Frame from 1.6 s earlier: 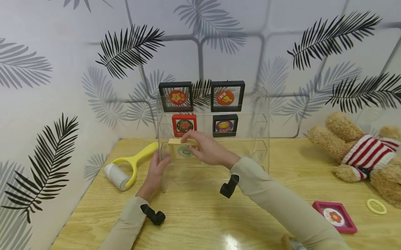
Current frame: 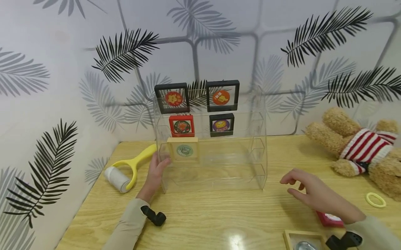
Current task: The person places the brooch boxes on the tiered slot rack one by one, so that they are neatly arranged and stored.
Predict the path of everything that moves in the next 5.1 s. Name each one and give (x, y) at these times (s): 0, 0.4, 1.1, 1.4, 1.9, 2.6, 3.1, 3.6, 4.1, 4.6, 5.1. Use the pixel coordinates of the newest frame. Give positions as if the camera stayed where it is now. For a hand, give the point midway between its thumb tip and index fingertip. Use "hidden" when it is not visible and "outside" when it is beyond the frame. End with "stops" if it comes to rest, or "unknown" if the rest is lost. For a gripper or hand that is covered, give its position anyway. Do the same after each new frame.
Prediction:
pink box with flower brooch: (331, 215) (331, 215) (333, 211) (333, 211) (329, 200) (300, 165) (274, 151) (246, 144) (229, 145) (226, 150) (227, 150)
right hand: (279, 182) (301, 189) (319, 190) (320, 192) (320, 181) (299, 152) (275, 141) (247, 136) (231, 139) (228, 144) (228, 145)

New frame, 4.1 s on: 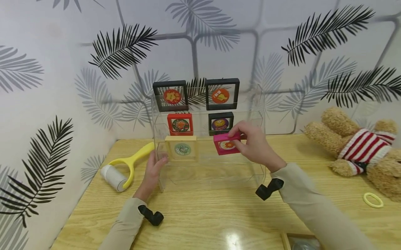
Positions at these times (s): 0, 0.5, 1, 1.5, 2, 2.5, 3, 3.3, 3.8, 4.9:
beige box with silver brooch: (305, 246) (305, 246) (305, 246) (305, 246) (305, 246) (305, 246) (305, 246) (305, 246) (306, 244) (270, 205)
right hand: (230, 138) (227, 144) (227, 144) (235, 155) (257, 177) (271, 190) (286, 213) (293, 221) (296, 224) (266, 184)

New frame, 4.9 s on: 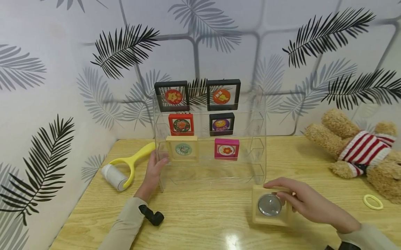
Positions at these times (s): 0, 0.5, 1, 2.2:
beige box with silver brooch: (270, 206) (243, 174) (218, 161) (184, 175)
right hand: (266, 185) (245, 163) (222, 153) (187, 167)

